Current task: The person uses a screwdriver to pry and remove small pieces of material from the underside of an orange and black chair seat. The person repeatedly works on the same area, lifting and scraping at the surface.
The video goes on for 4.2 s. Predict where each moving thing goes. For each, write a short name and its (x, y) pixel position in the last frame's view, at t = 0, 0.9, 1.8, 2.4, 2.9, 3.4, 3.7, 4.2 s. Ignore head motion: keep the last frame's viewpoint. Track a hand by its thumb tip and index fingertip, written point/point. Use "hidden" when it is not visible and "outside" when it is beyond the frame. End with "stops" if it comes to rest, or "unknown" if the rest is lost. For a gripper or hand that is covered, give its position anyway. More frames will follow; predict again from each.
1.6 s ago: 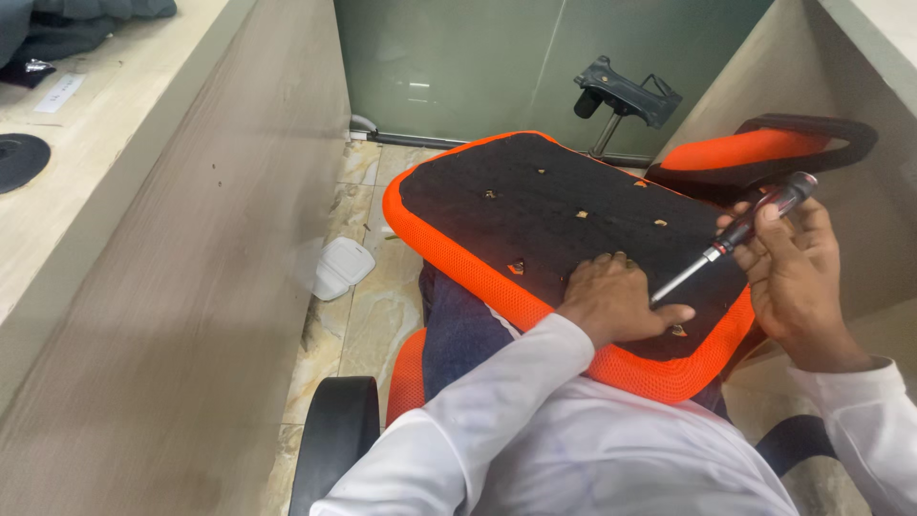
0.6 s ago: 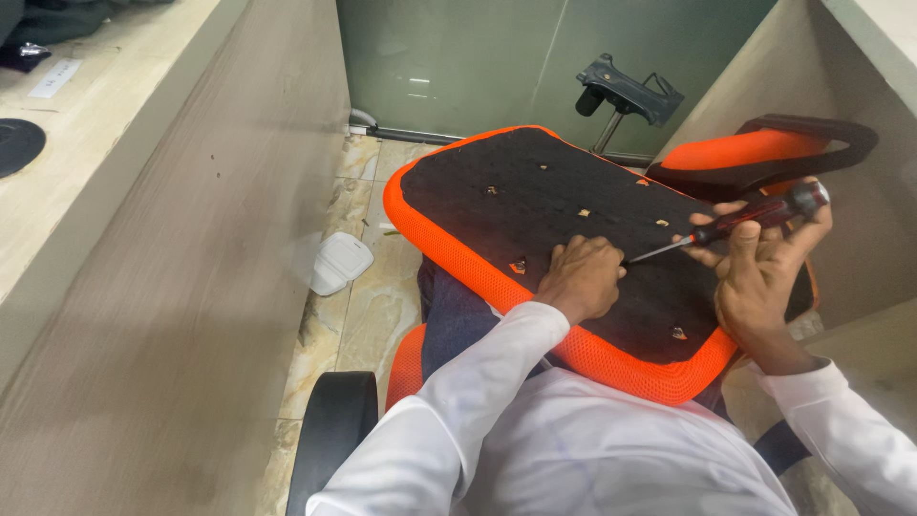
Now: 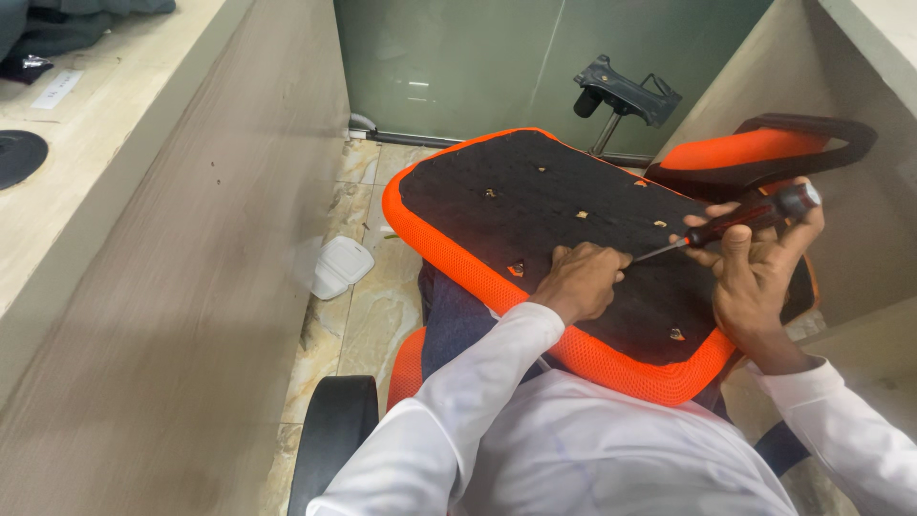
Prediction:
red and black screwdriver: (721, 228) (721, 227) (700, 197) (695, 197) (686, 193) (695, 198) (697, 198) (688, 196)
left hand: (602, 282)/(629, 263) (614, 278)/(631, 261) (620, 276)/(632, 257) (617, 278)/(624, 259) (620, 283)/(628, 262) (618, 277)/(610, 280) (621, 278)/(612, 282) (622, 279)/(619, 266)
right hand: (737, 223)/(792, 194) (739, 222)/(794, 191) (693, 194)/(774, 145) (657, 229)/(687, 173) (656, 224)/(696, 187) (656, 225)/(694, 191) (655, 224)/(693, 188) (652, 229)/(673, 183)

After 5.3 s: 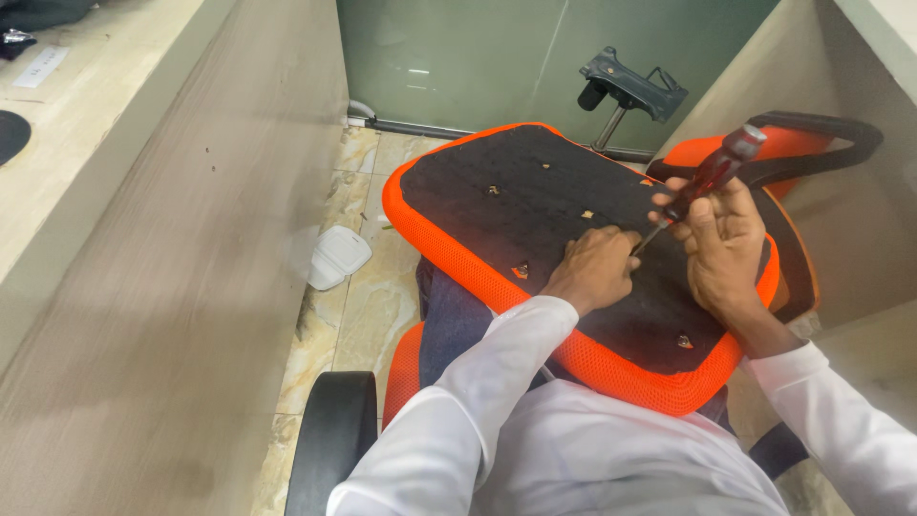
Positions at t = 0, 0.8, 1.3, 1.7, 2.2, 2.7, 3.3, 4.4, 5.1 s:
right hand: (699, 201)/(704, 170) (700, 204)/(752, 153) (698, 201)/(750, 159) (689, 211)/(757, 156) (689, 218)/(743, 161) (660, 218)/(735, 164) (674, 219)/(728, 164) (671, 214)/(723, 170) (666, 221)/(730, 169)

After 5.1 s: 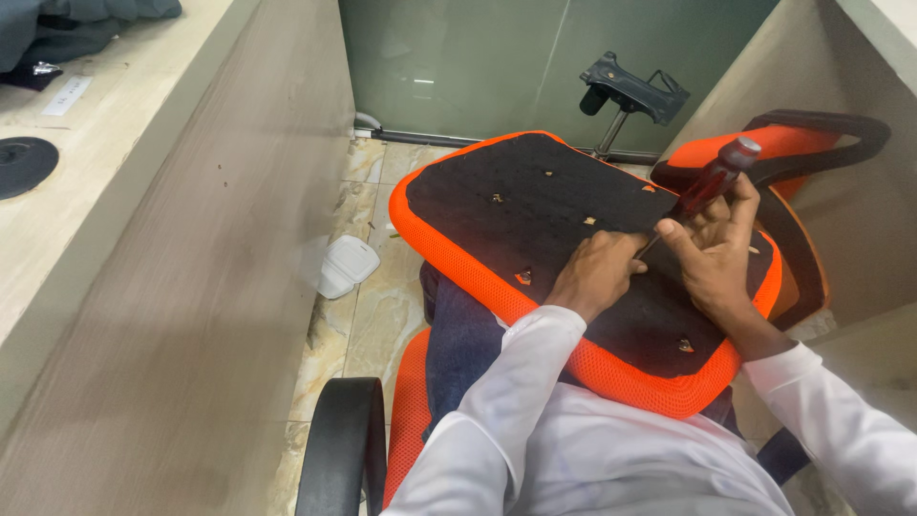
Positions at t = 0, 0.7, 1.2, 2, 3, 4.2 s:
left hand: (635, 265)/(641, 252) (650, 278)/(654, 230) (618, 272)/(654, 234) (627, 267)/(656, 211) (624, 262)/(644, 234) (630, 263)/(639, 253)
right hand: (663, 224)/(725, 172) (661, 226)/(748, 163) (695, 218)/(757, 163) (680, 221)/(718, 160) (664, 218)/(692, 181) (691, 214)/(705, 166)

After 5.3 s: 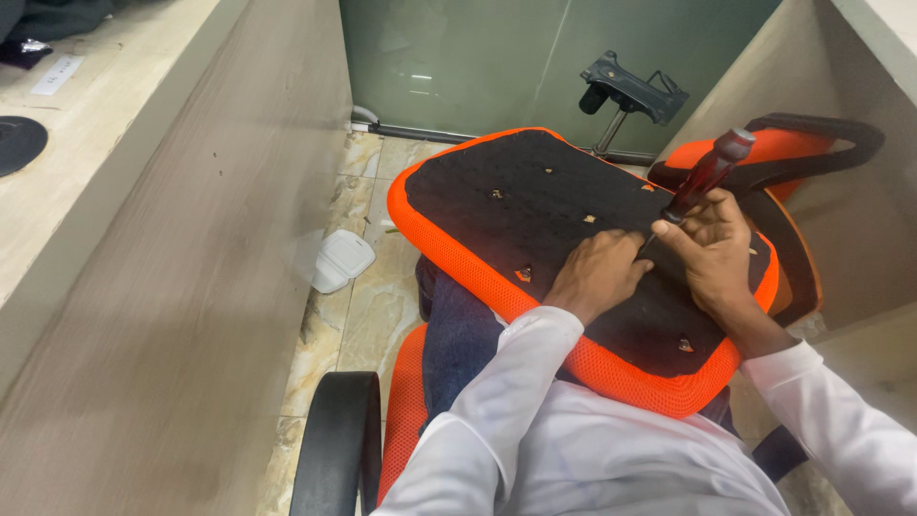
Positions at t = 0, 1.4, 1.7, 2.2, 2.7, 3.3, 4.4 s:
left hand: (647, 264)/(635, 253) (627, 260)/(670, 186) (625, 262)/(665, 180) (628, 265)/(654, 181) (626, 267)/(654, 183) (624, 264)/(661, 183) (625, 263)/(662, 183)
right hand: (661, 224)/(685, 193) (664, 219)/(706, 171) (669, 222)/(703, 172) (668, 216)/(703, 173) (700, 209)/(716, 158) (701, 205)/(723, 167) (691, 204)/(734, 162)

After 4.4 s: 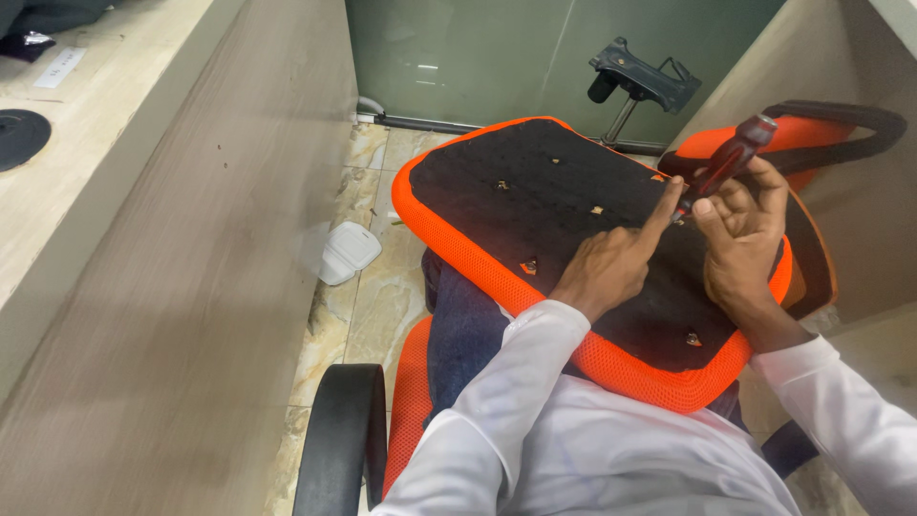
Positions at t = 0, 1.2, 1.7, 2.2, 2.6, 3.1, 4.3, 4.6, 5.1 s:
red and black screwdriver: (708, 182) (706, 189) (712, 193) (707, 181) (724, 200) (703, 185) (698, 176) stops
left hand: (631, 260)/(669, 178) (636, 260)/(657, 237) (648, 261)/(650, 247) (626, 271)/(645, 244) (634, 260)/(657, 239) (627, 268)/(645, 237) (625, 270)/(646, 249) (638, 268)/(643, 247) (629, 264)/(639, 255)
right hand: (699, 200)/(744, 157) (694, 216)/(728, 160) (669, 220)/(721, 176) (687, 207)/(709, 172) (679, 214)/(700, 181) (673, 216)/(697, 187) (701, 206)/(691, 170) (680, 211)/(694, 176) (693, 209)/(692, 166)

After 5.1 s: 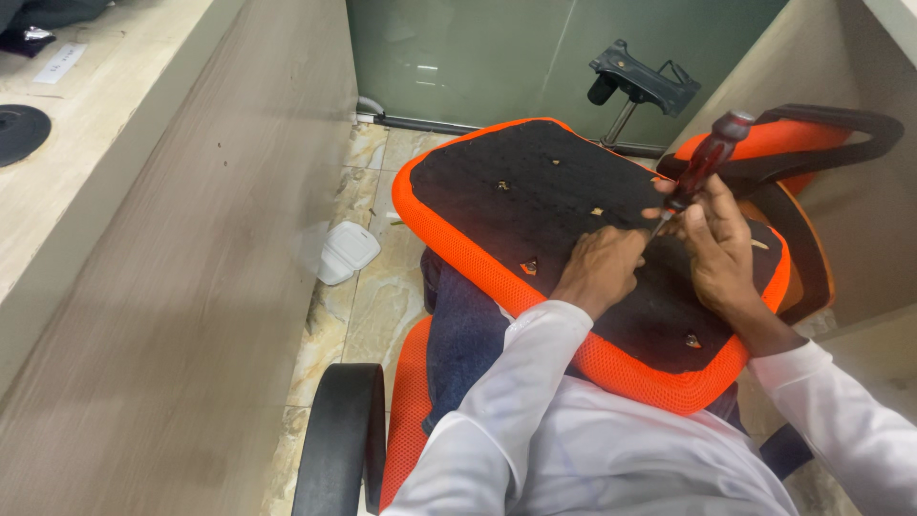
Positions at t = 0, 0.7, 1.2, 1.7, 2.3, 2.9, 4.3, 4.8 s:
red and black screwdriver: (695, 178) (709, 190) (709, 193) (711, 192) (715, 194) (697, 182) (707, 187) (702, 181)
left hand: (629, 265)/(638, 256) (626, 267)/(659, 181) (639, 261)/(677, 185) (632, 263)/(651, 177) (648, 251)/(685, 181) (628, 264)/(660, 179) (634, 257)/(664, 180) (654, 257)/(673, 177)
right hand: (692, 209)/(691, 167) (700, 210)/(713, 168) (677, 220)/(726, 173) (703, 211)/(716, 171) (673, 222)/(732, 178) (679, 215)/(735, 165) (672, 219)/(719, 172) (675, 211)/(722, 164)

